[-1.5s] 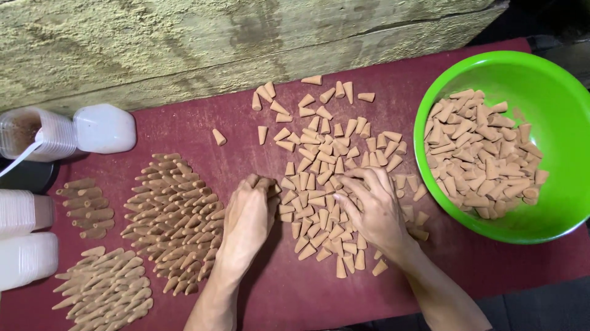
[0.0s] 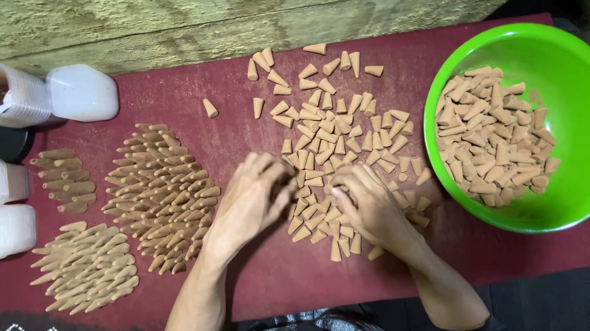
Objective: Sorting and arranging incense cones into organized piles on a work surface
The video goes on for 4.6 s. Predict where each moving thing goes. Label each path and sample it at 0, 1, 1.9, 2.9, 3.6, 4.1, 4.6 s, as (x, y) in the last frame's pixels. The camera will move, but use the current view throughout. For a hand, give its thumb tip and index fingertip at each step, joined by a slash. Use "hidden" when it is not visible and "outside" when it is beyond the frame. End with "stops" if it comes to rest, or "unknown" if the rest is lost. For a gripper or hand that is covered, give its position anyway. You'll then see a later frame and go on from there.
tan incense cone: hidden (413, 230) (339, 241) (193, 192) (198, 187) (203, 188) (204, 186)
tan incense cone: hidden (318, 226) (279, 258) (142, 237) (142, 258) (193, 271) (202, 270)
left hand: (289, 193)/(291, 183) (315, 230)/(321, 218) (285, 265)/(279, 256) (145, 240)/(139, 236) (152, 262)/(138, 256) (196, 271)/(191, 268) (204, 271)/(200, 268)
right hand: (333, 191)/(329, 186) (400, 233)/(404, 226) (344, 244)/(344, 231) (208, 189)/(207, 182) (212, 190)/(209, 176) (215, 188)/(216, 177) (217, 187)/(213, 166)

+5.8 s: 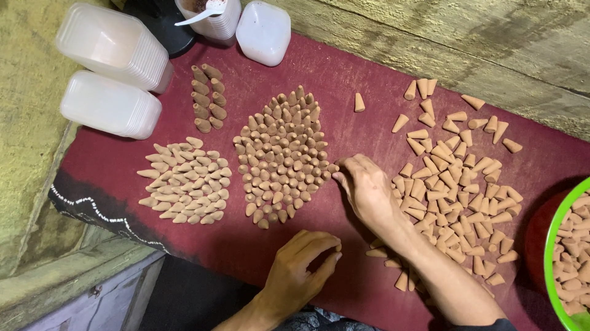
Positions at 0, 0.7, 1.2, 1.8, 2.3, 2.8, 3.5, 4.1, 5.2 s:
tan incense cone: (338, 248) (342, 252) (343, 255) (346, 254) (348, 217) (347, 159) (330, 159) (337, 157) hidden
left hand: (340, 250)/(340, 247) (343, 254)/(343, 250) (344, 258)/(345, 252) (346, 258)/(348, 251) (347, 222)/(345, 212) (341, 226)/(341, 220) (341, 226)/(342, 221) (348, 229)/(348, 225) (447, 171)/(451, 152)
right hand: (334, 173)/(339, 167) (332, 173)/(344, 172) (334, 174)/(335, 165) (334, 173)/(339, 162) (352, 234)/(351, 213) (352, 162)/(351, 153) (336, 164)/(332, 153) (359, 170)/(359, 157) (499, 183)/(507, 167)

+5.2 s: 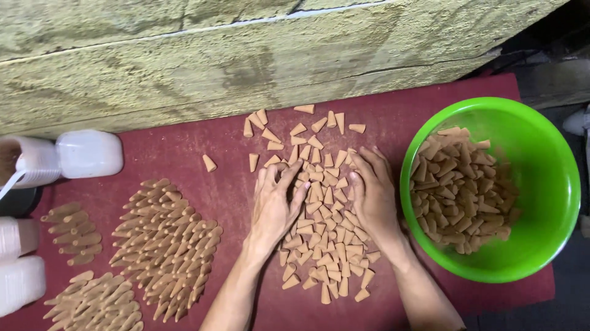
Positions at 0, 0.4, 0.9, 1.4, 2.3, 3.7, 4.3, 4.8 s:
tan incense cone: hidden hidden (343, 169) (319, 199) (197, 223) (185, 209) (184, 218) (187, 218)
left hand: (304, 187)/(301, 167) (299, 177)/(294, 161) (293, 167)/(290, 161) (285, 175)/(280, 162) (147, 305)/(137, 293) (131, 310)/(128, 310) (140, 303)/(137, 306) (144, 301)/(140, 302)
right hand: (353, 174)/(352, 157) (346, 166)/(344, 155) (343, 174)/(340, 165) (320, 204)/(318, 187) (198, 228)/(194, 216) (186, 218)/(180, 206) (188, 222)/(181, 214) (194, 220)/(184, 214)

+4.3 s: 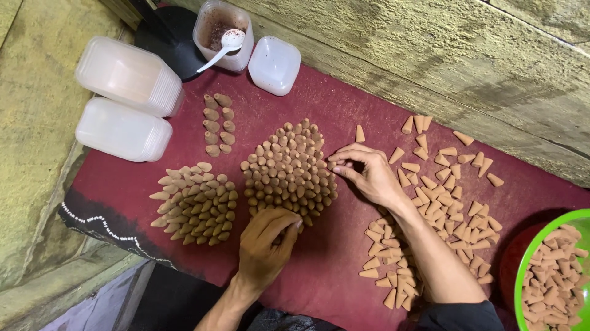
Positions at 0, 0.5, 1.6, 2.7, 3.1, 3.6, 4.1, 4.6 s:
tan incense cone: hidden hidden hidden hidden (496, 191) (492, 192) (437, 188) (333, 164)
tan incense cone: hidden hidden hidden hidden hidden (471, 174) (427, 192) (306, 180)
left hand: (298, 219)/(298, 219) (303, 219)/(304, 218) (381, 227)/(379, 223) (444, 163)/(452, 157) (490, 175)/(493, 157) (466, 180)/(471, 172) (428, 198)/(432, 189) (307, 184)/(312, 169)
right hand: (334, 171)/(330, 161) (336, 172)/(331, 162) (401, 165)/(398, 158) (496, 177)/(507, 167) (493, 197)/(497, 191) (489, 199)/(497, 192) (444, 191)/(448, 179) (334, 167)/(333, 157)

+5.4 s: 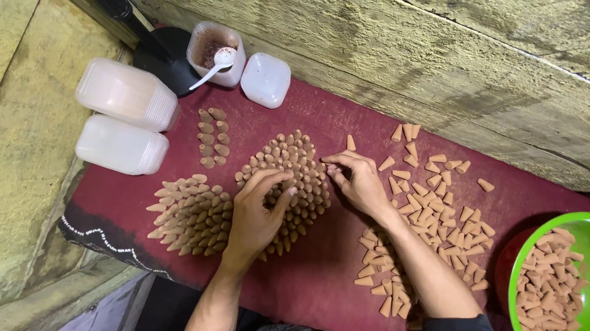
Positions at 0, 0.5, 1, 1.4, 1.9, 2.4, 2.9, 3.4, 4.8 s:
tan incense cone: (288, 183) (314, 178) (334, 152) (316, 157) (318, 155) (319, 155) hidden hidden hidden
left hand: (294, 186)/(292, 177) (316, 180)/(314, 171) (298, 187)/(294, 176) (277, 186)/(271, 178) (279, 187)/(273, 179) (284, 187)/(278, 180) (350, 207)/(349, 199) (421, 231)/(418, 206) (399, 170)/(407, 158)
right hand: (329, 172)/(323, 162) (318, 184)/(315, 173) (332, 154)/(333, 140) (323, 159)/(321, 154) (326, 156)/(321, 156) (326, 158)/(323, 152) (393, 186)/(393, 176) (467, 277)/(477, 269) (430, 260)/(438, 250)

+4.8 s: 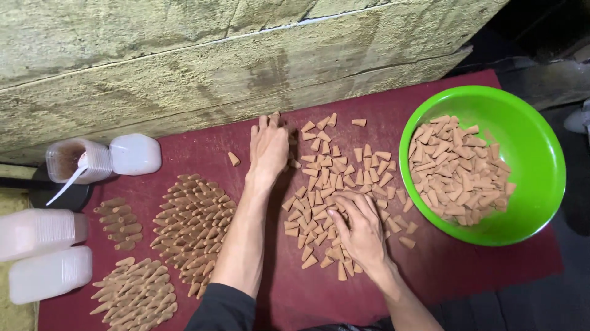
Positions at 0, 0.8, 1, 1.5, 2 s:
tan incense cone: hidden (309, 237) (287, 244) (219, 191) (193, 180)
left hand: (289, 151)/(290, 138) (302, 229)/(299, 218) (275, 241)/(272, 232) (242, 259)/(241, 254) (245, 267)/(245, 267)
right hand: (331, 210)/(333, 198) (315, 232)/(313, 223) (288, 241)/(292, 230) (221, 191)/(220, 183) (195, 180)/(192, 176)

